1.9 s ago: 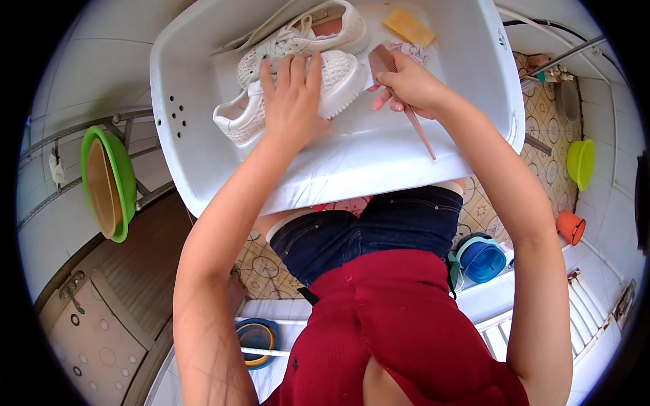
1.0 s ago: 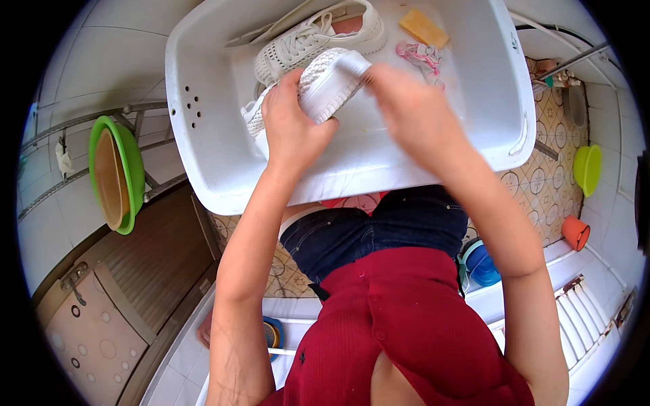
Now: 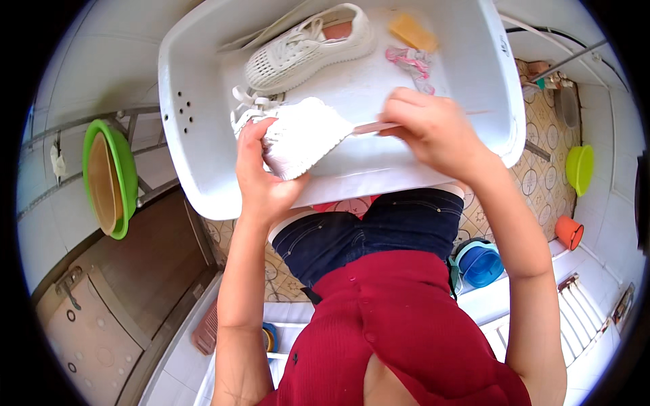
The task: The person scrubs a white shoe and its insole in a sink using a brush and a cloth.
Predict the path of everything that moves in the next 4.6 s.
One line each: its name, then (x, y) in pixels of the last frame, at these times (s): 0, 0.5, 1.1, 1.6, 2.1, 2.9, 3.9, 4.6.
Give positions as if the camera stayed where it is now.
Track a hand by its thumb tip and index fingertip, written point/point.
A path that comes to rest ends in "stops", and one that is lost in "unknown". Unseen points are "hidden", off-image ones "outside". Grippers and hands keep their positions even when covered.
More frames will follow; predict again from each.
white mesh sneaker: (295, 130) (294, 139) (289, 130) (283, 127) (297, 107) (290, 125) (294, 113) (295, 117)
brown pointed-handle brush: (391, 125) (401, 121) (366, 133) (398, 83) (383, 111) stops
pink and white cloth: (410, 64) (410, 64) (410, 64) (410, 64) (409, 55) (348, 107) (352, 67) (334, 79)
left hand: (304, 157)/(275, 116) (311, 164)/(283, 131) (303, 167)/(301, 131) (302, 166)/(300, 132) (323, 129)/(322, 83) (324, 138)/(317, 102) (352, 140)/(334, 85) (316, 129)/(301, 78)
right hand: (389, 125)/(392, 118) (407, 121)/(394, 117) (387, 121)/(376, 120) (401, 88)/(406, 85) (420, 61)/(418, 46) (350, 102)/(348, 99) (352, 111)/(355, 68) (349, 110)/(333, 74)

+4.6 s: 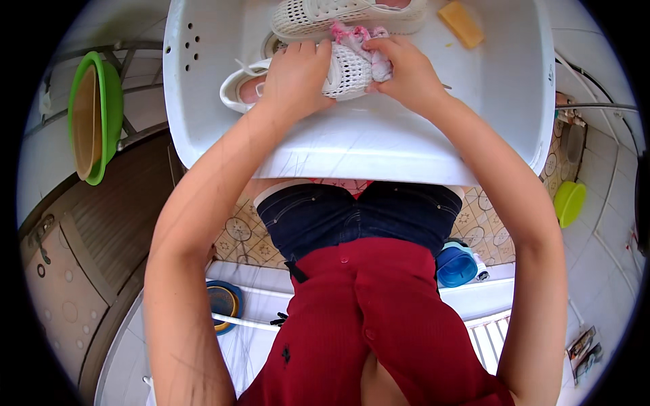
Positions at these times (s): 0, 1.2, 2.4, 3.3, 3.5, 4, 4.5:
white mesh sneaker: (310, 77) (314, 70) (317, 71) (323, 58) (357, 51) (360, 65) (349, 57)
pink and white cloth: (366, 48) (389, 79) (388, 87) (426, 76) (470, 69) (527, 67) outside
left hand: (330, 95)/(327, 38) (337, 87)/(325, 39) (334, 89)/(325, 37) (315, 63)/(291, 54) (313, 48)/(312, 41) (322, 49)/(336, 49) (331, 49)/(346, 58)
right hand: (371, 83)/(365, 42) (385, 83)/(385, 70) (372, 73)/(373, 65) (413, 56)/(416, 47) (454, 47)/(453, 34) (466, 85)/(478, 66) outside

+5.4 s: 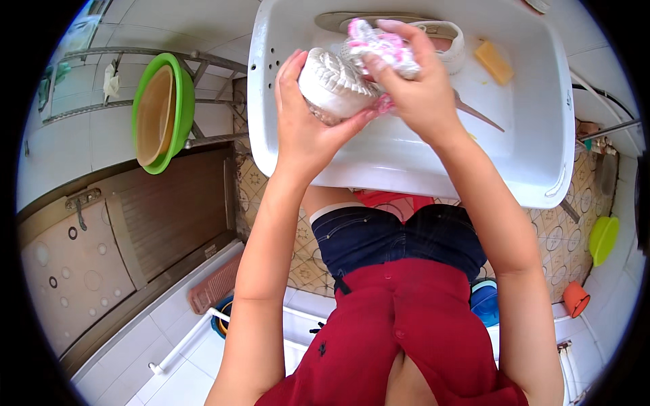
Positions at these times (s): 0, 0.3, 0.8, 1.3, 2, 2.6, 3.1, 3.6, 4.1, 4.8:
white mesh sneaker: (335, 86) (336, 72) (344, 55) (361, 59) (380, 53) (380, 63) (378, 102) (380, 111) (364, 107) (352, 97)
pink and white cloth: (382, 53) (383, 63) (392, 48) (389, 39) (403, 21) (397, 10) (369, 42) (359, 59) (348, 59) (359, 63)
left hand: (369, 110)/(304, 53) (372, 84)/(307, 37) (380, 66)/(319, 18) (401, 72)/(338, 18) (413, 65)/(360, 14) (402, 77)/(343, 19) (404, 87)/(346, 28) (397, 84)/(353, 35) (376, 92)/(333, 50) (386, 105)/(344, 64)
right hand: (368, 60)/(378, 36) (378, 72)/(377, 48) (393, 57)/(393, 39) (391, 43)/(380, 19) (397, 19)/(391, 6) (386, 16)/(377, 8) (362, 43)/(352, 23) (361, 60)/(347, 37) (361, 65)/(347, 37) (363, 82)/(350, 71)

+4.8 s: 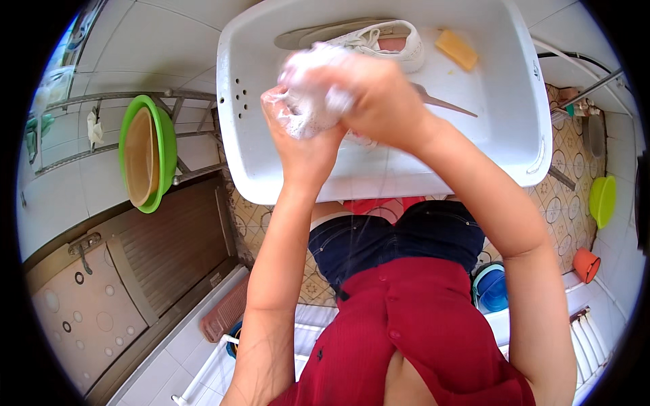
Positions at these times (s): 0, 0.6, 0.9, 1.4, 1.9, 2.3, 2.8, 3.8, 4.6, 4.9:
white mesh sneaker: (317, 112) (336, 102) (316, 115) (343, 113) (370, 96) (375, 98) (365, 89) (371, 88) (371, 92) (364, 91)
pink and white cloth: (315, 79) (360, 78) (325, 87) (424, 86) (426, 95) stops
left hand: (352, 113)/(305, 82) (356, 112)/(303, 86) (347, 119)/(291, 94) (356, 117)/(298, 90) (374, 100)/(330, 58) (342, 57)/(303, 51) (329, 29)/(323, 31) (333, 8)/(347, 9) (366, 18)/(340, 17) (368, 18)/(346, 17)
right hand: (321, 98)/(306, 89) (353, 67)/(341, 49) (327, 99)/(309, 85) (439, 44)/(404, 53) (448, 20)/(453, 8) outside outside outside (378, 37)/(373, 12) (381, 115)/(384, 78)

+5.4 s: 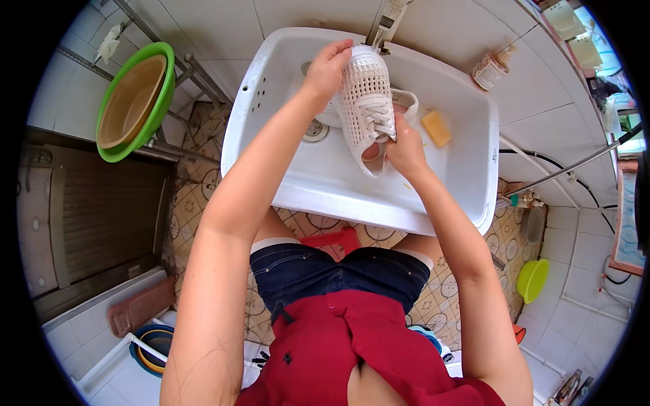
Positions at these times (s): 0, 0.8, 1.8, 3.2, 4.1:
white mesh sneaker: (366, 107) (365, 116) (360, 111) (363, 96) (337, 79)
pink and white cloth: (405, 153) (405, 153) (405, 153) (405, 153) (387, 155)
left hand: (350, 47)/(352, 40) (358, 86)/(339, 69) (358, 146)/(333, 97) (349, 108)/(358, 116) (344, 74)/(350, 78)
right hand: (387, 136)/(386, 116) (387, 138)/(383, 120) (375, 135)/(378, 124) (378, 101)/(393, 80) (396, 160)/(397, 143)

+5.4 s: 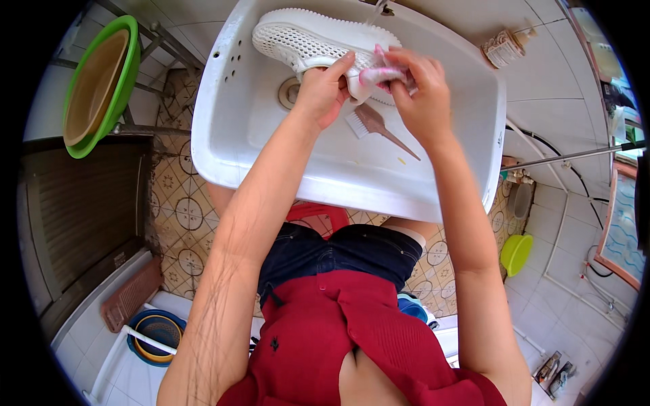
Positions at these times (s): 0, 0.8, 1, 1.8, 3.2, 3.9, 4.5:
white mesh sneaker: (323, 49) (325, 48) (322, 48) (325, 48) (349, 110) (339, 123) (331, 134)
pink and white cloth: (384, 74) (394, 108) (374, 119) (374, 119) (385, 135) (407, 113) (391, 96)
left hand: (349, 51)/(354, 50) (362, 63)/(357, 53) (359, 61)/(354, 51) (362, 58)/(360, 51) (340, 118)/(346, 100) (365, 131)/(366, 115) (370, 137)/(366, 123)
right hand: (395, 81)/(385, 57) (415, 100)/(417, 75) (388, 50)/(390, 36) (409, 37)/(403, 19) (390, 120)/(387, 118) (403, 120)/(410, 99) (397, 106)/(392, 98)

